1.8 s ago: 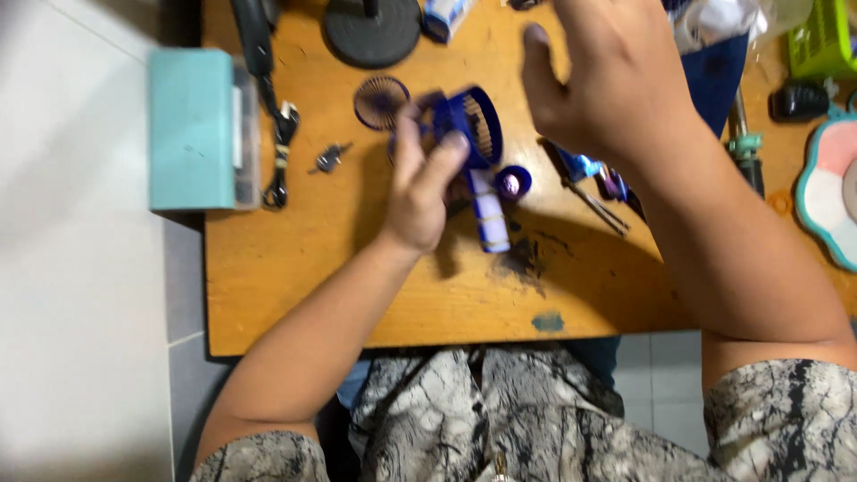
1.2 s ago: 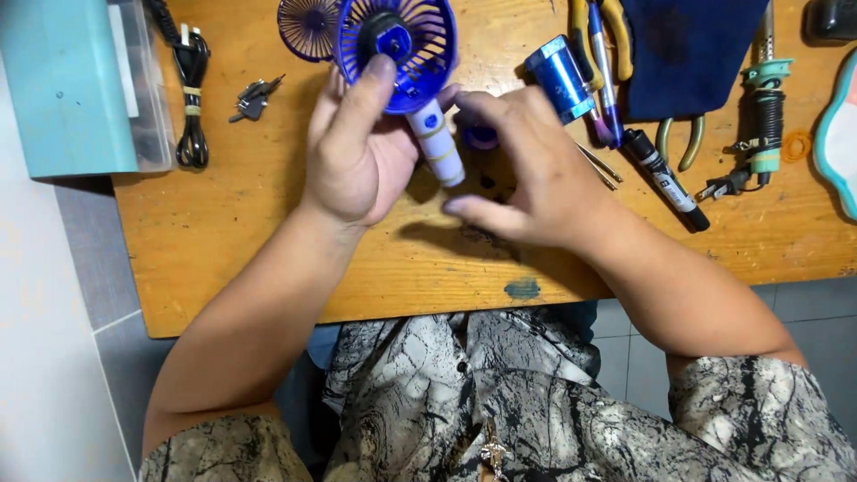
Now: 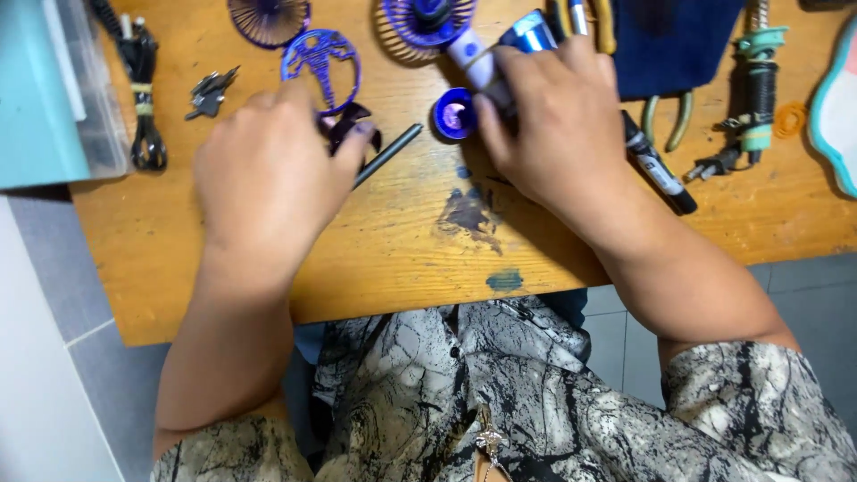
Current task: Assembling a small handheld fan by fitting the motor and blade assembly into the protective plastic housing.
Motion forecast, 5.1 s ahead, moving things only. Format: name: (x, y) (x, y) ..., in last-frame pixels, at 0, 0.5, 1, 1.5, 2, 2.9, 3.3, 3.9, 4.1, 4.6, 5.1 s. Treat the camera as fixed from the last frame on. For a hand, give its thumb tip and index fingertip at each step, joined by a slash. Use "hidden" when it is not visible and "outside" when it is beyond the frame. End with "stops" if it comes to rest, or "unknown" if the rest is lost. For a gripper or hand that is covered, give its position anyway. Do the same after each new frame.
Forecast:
dark purple fan blade: (348, 131) (365, 100) (397, 122) (452, 160) (451, 155) (438, 139) (452, 157) (451, 149) (450, 140) stops
navy blue cloth: (671, 43) outside (694, 16) (486, 222) (483, 216) (466, 213) (478, 187) (480, 193) (478, 198) (477, 180) (458, 213)
left hand: (372, 123)/(309, 121) (376, 121)/(360, 83) (440, 125)/(424, 82) (464, 178)/(466, 130) (456, 172)/(463, 131) (443, 152)/(442, 127) (462, 176)/(448, 161) (454, 165)/(441, 174) (457, 168)/(456, 157) (450, 160)/(449, 169) (452, 165)/(457, 158)
right hand: (482, 97)/(496, 56) (654, 31)/outside (666, 28)/outside (491, 152)/(501, 153) (500, 148)/(503, 146) (500, 137)/(476, 131) (496, 136)/(483, 119) (497, 140)/(499, 136) (487, 140)/(485, 133) (495, 129)/(496, 125) (493, 138)/(475, 118)

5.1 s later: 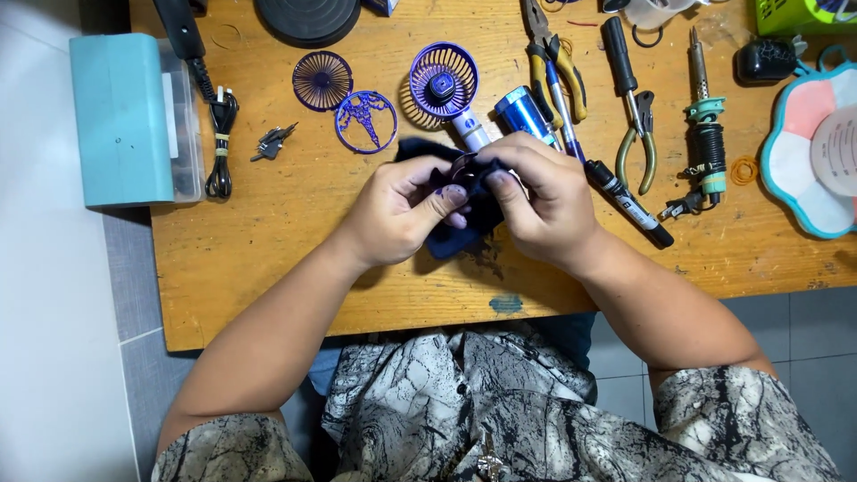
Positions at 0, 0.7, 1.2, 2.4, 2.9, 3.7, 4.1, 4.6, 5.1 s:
dark purple fan blade: (458, 177) (463, 187) (460, 174) (458, 169) (456, 172) (454, 169) (450, 165) (439, 167) (450, 178)
navy blue cloth: (466, 208) (493, 197) (498, 191) (492, 191) (484, 186) (492, 185) (483, 185) (479, 185) (486, 194)
left hand: (463, 197)/(467, 193) (466, 199)/(467, 193) (461, 191)/(458, 195) (468, 193)/(459, 172) (463, 181)/(465, 176) (458, 179)/(459, 180) (460, 180)/(462, 173) (452, 176)/(454, 186) (462, 190)/(463, 195)
right hand: (494, 173)/(481, 160) (501, 176)/(500, 175) (508, 176)/(504, 168) (495, 158)/(487, 159) (495, 160)/(485, 158) (495, 164)/(490, 157) (491, 166)/(487, 152) (505, 168)/(485, 136) (485, 177)/(488, 161)

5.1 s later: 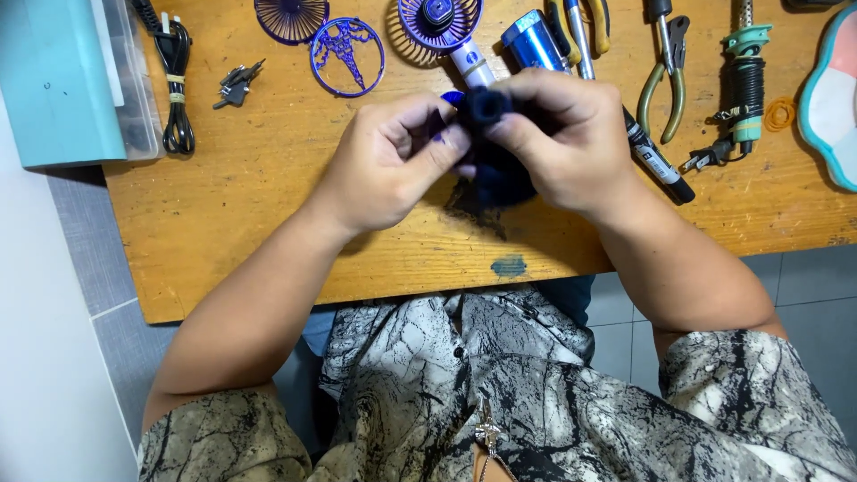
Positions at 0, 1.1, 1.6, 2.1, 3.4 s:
dark purple fan blade: (450, 126) (445, 99) (448, 104) (451, 107) hidden
navy blue cloth: (493, 145) (484, 138) (503, 126) (483, 124) (466, 115)
left hand: (465, 140)/(465, 146) (459, 114)/(450, 120) (453, 113)/(456, 99) (460, 122)/(462, 109) (437, 105)/(476, 67)
right hand: (491, 124)/(496, 104) (489, 104)/(493, 101) (508, 92)/(509, 88) (480, 117)/(496, 88) (458, 141)/(454, 118)

